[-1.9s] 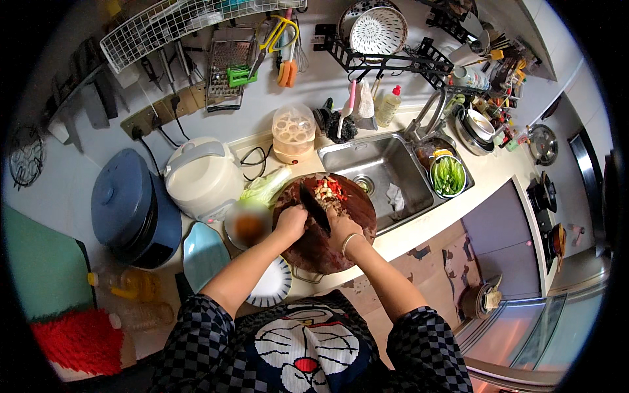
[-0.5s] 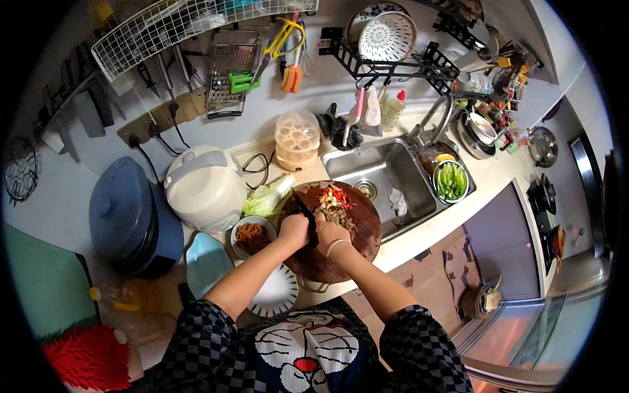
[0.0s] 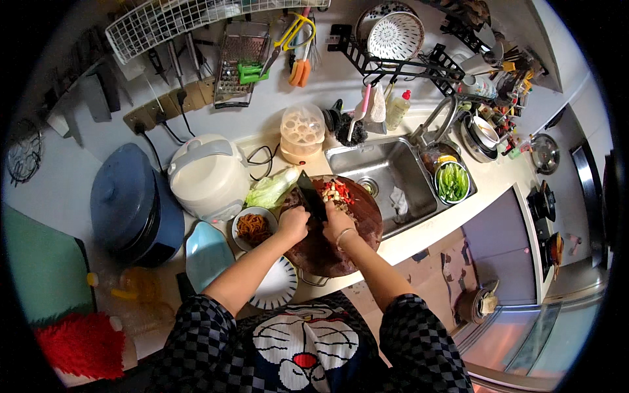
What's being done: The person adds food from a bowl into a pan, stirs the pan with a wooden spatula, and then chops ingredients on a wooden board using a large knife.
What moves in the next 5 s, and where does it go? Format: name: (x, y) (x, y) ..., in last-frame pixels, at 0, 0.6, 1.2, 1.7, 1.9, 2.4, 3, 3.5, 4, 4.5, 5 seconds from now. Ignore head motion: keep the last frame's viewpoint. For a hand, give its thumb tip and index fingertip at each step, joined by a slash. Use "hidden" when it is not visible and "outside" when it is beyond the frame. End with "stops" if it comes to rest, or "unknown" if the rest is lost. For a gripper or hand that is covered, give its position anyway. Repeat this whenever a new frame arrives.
large dark-bladed kitchen knife: (312, 198) (314, 211) (308, 206) (321, 202) (320, 208) (308, 202) (304, 199) (311, 206) (324, 191) (315, 213) (307, 210)
right hand: (326, 226)/(331, 209) (332, 237)/(332, 219) (322, 231)/(324, 214) (335, 229)/(340, 214) (337, 233)/(339, 216) (323, 233)/(325, 214) (318, 227)/(320, 209) (319, 234)/(325, 216) (335, 222)/(342, 205) (329, 237)/(332, 219) (318, 240)/(322, 221)

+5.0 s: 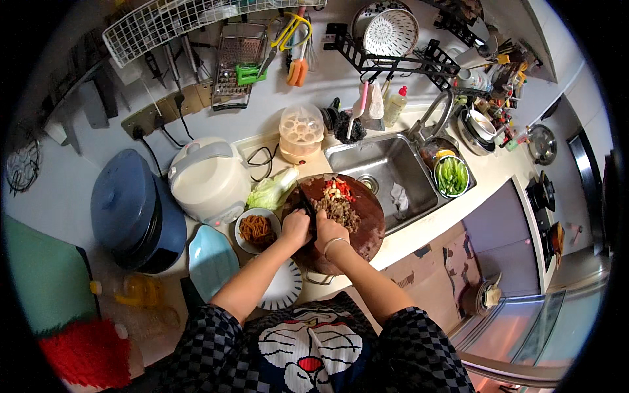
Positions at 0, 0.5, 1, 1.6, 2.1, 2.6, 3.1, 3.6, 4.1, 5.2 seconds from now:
right hand: (320, 238)/(324, 218) (317, 232)/(322, 212) (327, 237)/(332, 217) (339, 240)/(339, 224) (329, 240)/(330, 227) (326, 247)/(331, 228) (322, 239)/(328, 221) (317, 238)/(320, 223) (334, 228)/(338, 211) (321, 245)/(329, 228)

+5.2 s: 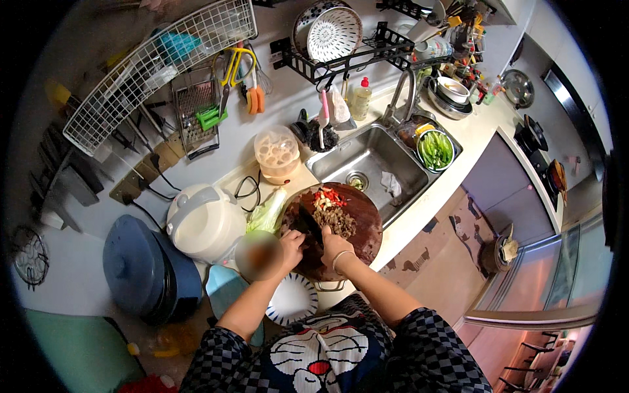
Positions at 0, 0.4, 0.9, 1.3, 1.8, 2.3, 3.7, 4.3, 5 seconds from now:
large dark-bladed kitchen knife: (311, 225) (309, 224) (303, 229) (305, 227) (302, 226) (303, 228) (309, 225) (317, 212) (308, 218)
right hand: (325, 256)/(328, 238) (334, 248)/(331, 231) (330, 252)/(325, 233) (328, 250)/(324, 233) (326, 250)/(323, 232) (326, 252)/(322, 232) (323, 255)/(326, 236) (333, 238)/(338, 221) (327, 247)/(326, 231)

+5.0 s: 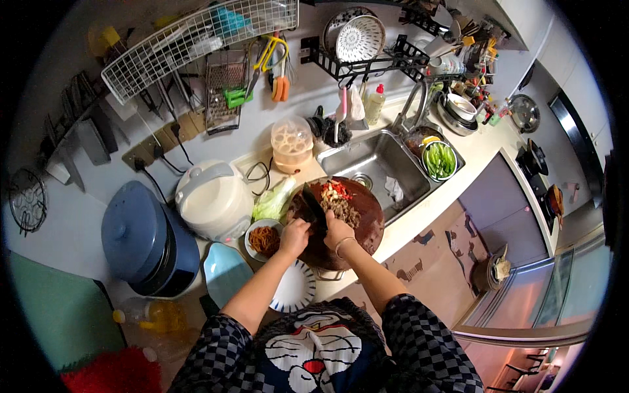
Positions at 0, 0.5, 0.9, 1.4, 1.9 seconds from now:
right hand: (328, 238)/(330, 222) (331, 239)/(334, 225) (337, 230)/(339, 215) (331, 239)/(331, 223) (341, 241)/(344, 227)

